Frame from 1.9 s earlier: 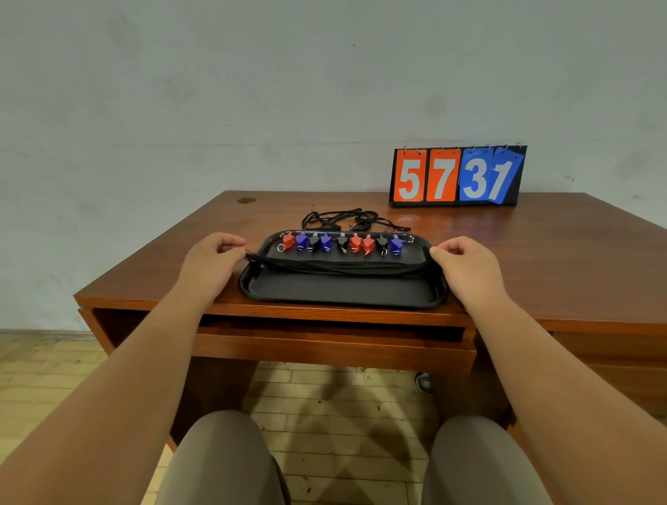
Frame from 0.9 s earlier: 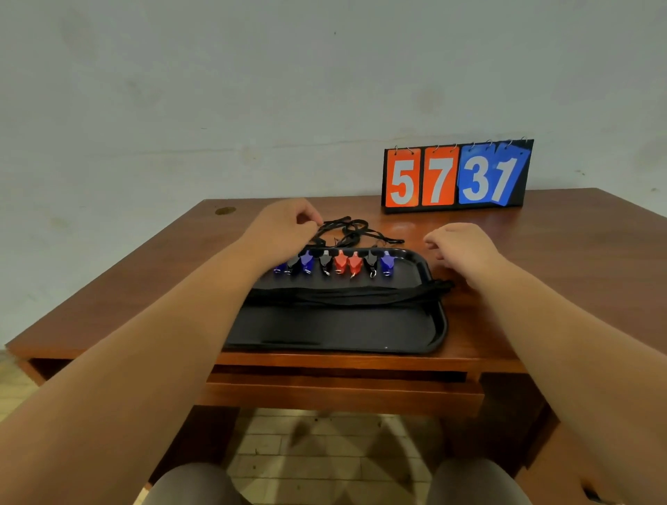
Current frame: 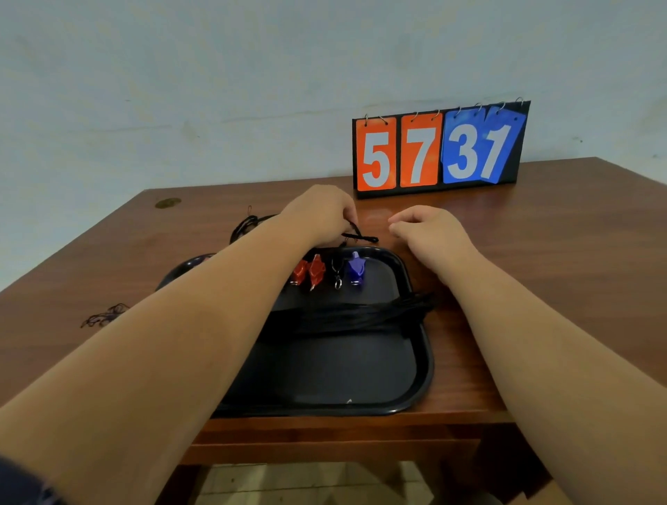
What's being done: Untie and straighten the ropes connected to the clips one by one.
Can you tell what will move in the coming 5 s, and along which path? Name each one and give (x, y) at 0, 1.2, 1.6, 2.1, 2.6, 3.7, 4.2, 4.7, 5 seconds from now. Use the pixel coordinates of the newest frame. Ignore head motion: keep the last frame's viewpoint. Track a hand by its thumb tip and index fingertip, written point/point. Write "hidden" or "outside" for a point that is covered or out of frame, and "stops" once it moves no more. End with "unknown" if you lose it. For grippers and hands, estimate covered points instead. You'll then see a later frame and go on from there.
black lanyard rope with clip: (354, 233) (368, 226) (379, 219) (381, 216) (372, 215) (345, 180) (310, 213) (284, 274) (277, 297)
left hand: (348, 220)/(355, 219) (375, 204)/(376, 205) (360, 222)/(363, 223) (342, 224)/(341, 224) (340, 221)/(340, 220) (261, 160)/(260, 167) (169, 201)/(172, 198) (139, 267)/(149, 269) (135, 284)/(144, 289)
right hand: (394, 221)/(389, 218) (382, 215)/(380, 219) (411, 196)/(406, 195) (448, 188)/(447, 182) (438, 192)/(435, 187) (469, 198)/(466, 194) (446, 207)/(443, 193) (433, 250)/(429, 236) (426, 278)/(414, 267)

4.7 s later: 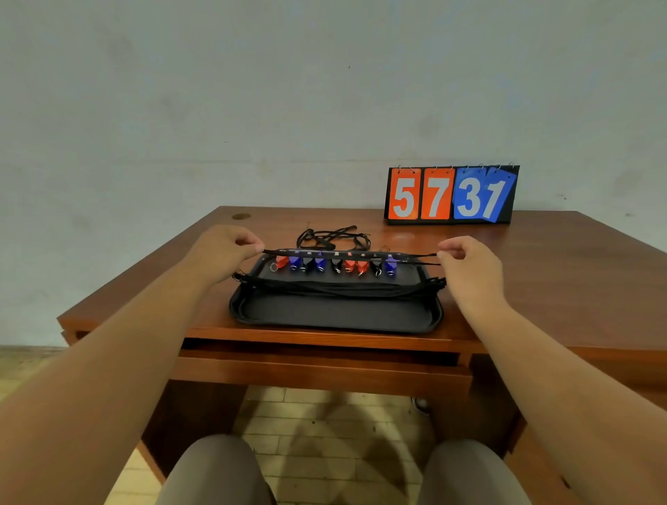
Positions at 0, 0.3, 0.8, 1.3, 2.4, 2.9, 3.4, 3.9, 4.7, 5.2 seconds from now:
black lanyard rope with clip: (349, 256) (343, 271) (341, 284) (341, 285) hidden hidden hidden hidden hidden hidden
black lanyard rope with clip: (362, 239) (362, 239) (362, 239) (362, 239) (362, 239) (362, 239) (385, 251) (395, 236) (419, 217) (383, 204)
left hand: (261, 243)/(265, 246) (256, 254)/(259, 258) (258, 266)/(261, 269) (256, 272)/(263, 271) (290, 237)/(303, 241) (365, 235)/(371, 237) (386, 250)/(383, 248) (415, 216)/(419, 209) (372, 179)/(373, 174) (306, 182)/(308, 175)
right hand: (445, 250)/(442, 242) (440, 267)/(432, 260) (439, 270)/(430, 266) (429, 273)/(423, 278) (430, 244)/(424, 249) (422, 235)/(415, 240) (422, 235)/(418, 242) (417, 227)/(415, 219) (431, 224)/(420, 232) (423, 206)/(420, 206)

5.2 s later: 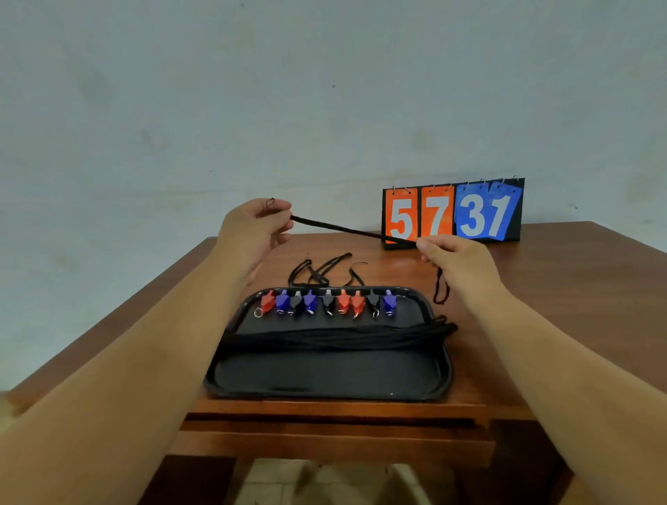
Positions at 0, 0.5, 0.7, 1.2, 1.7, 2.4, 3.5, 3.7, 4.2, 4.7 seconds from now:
black lanyard rope with clip: (375, 235) (328, 276) (326, 311) (318, 335) (321, 335) hidden hidden hidden hidden hidden
left hand: (285, 218)/(288, 210) (227, 270)/(226, 263) (223, 301)/(225, 294) (211, 319)/(223, 313) (209, 311)/(208, 314) (219, 318)/(214, 305) (302, 263)/(310, 263) (320, 257)/(329, 258) (316, 261)/(310, 269) (322, 263)/(320, 256)
right hand: (421, 237)/(418, 236) (427, 266)/(422, 261) (422, 292)/(416, 290) (414, 318)/(410, 319) (421, 309)/(415, 311) (433, 302)/(421, 305) (417, 263)/(407, 265) stops

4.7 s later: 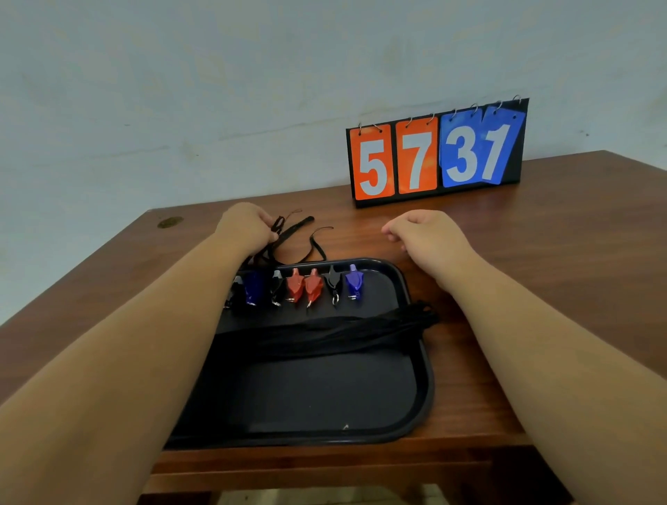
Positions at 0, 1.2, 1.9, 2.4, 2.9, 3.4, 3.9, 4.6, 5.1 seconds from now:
black lanyard rope with clip: (283, 235) (359, 202) (332, 205) (298, 235) (277, 283) (277, 314) (274, 324) stops
left hand: (274, 234)/(272, 225) (309, 204)/(313, 207) (215, 210)/(217, 214) (130, 252)/(132, 259) (85, 315)/(101, 302) (101, 353)/(101, 340) (95, 354)/(100, 345) (82, 350)/(87, 336) (83, 350)/(88, 336)
right hand: (394, 222)/(382, 230) (468, 195)/(455, 196) (460, 190)/(455, 181) (457, 211)/(443, 222) (433, 267)/(429, 274) (429, 294)/(423, 300) (418, 298)/(416, 308) (417, 301)/(413, 305) (414, 303)/(410, 300)

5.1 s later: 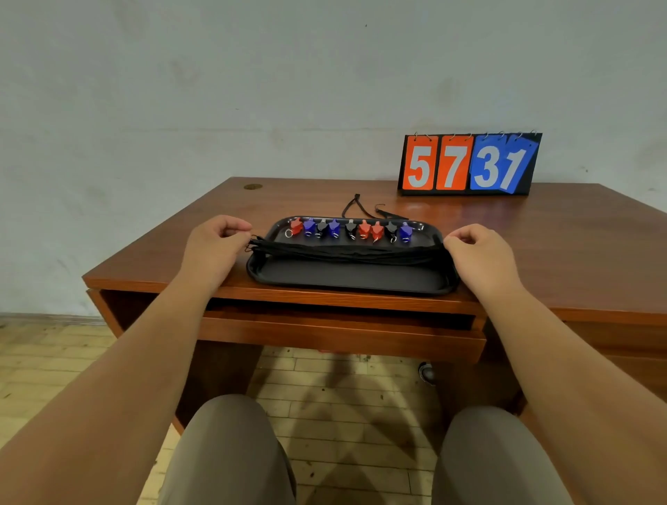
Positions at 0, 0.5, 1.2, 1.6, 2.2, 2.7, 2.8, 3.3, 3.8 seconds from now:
black lanyard rope with clip: (372, 213) (372, 213) (372, 213) (372, 213) (406, 218) (428, 205) (427, 205) (442, 206) (453, 183)
left hand: (248, 232)/(251, 225) (293, 206)/(303, 202) (360, 198)/(370, 200) (373, 200)/(379, 201) (401, 195)/(402, 196) (447, 170)/(452, 167) (442, 165)/(447, 161) (406, 164)/(414, 157) (397, 133)/(404, 126)
right hand: (452, 237)/(448, 237) (449, 225)/(446, 227) (440, 205)/(433, 214) (440, 204)/(434, 213) (442, 198)/(435, 200) (446, 181)/(440, 184) (447, 178)/(440, 185) (440, 184)/(433, 192) (442, 154)/(431, 169)

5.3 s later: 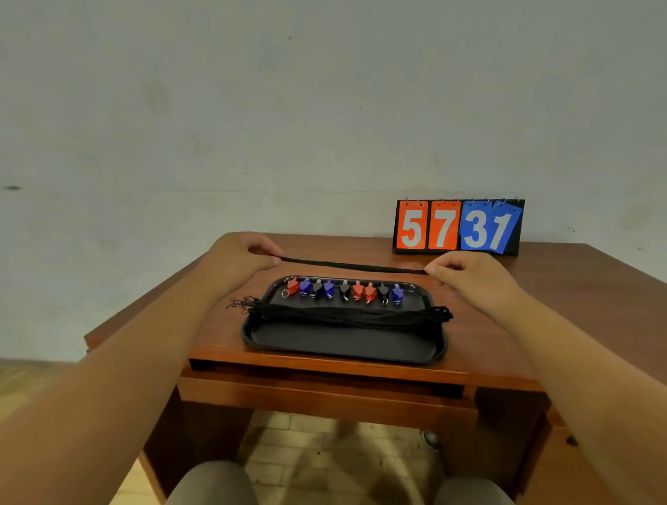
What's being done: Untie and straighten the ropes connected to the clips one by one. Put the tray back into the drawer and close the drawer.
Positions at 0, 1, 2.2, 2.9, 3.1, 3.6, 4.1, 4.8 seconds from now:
black lanyard rope with clip: (353, 267) (340, 314) (343, 315) hidden hidden hidden hidden hidden
wooden desk drawer: (325, 403) (325, 403) (325, 403) (325, 403) (325, 403) (325, 403) (326, 401) (321, 431)
left hand: (279, 259)/(283, 254) (257, 301)/(266, 298) (250, 296)/(254, 289) (251, 295)/(253, 289) (244, 293)/(240, 282) (222, 337)/(217, 322) (273, 414)/(286, 380) (255, 418)/(278, 416)
right hand: (428, 264)/(425, 266) (417, 311)/(409, 309) (434, 295)/(425, 298) (434, 294)/(426, 297) (444, 290)/(435, 292) (441, 335)/(432, 329) (374, 418)/(368, 391) (371, 430)/(362, 426)

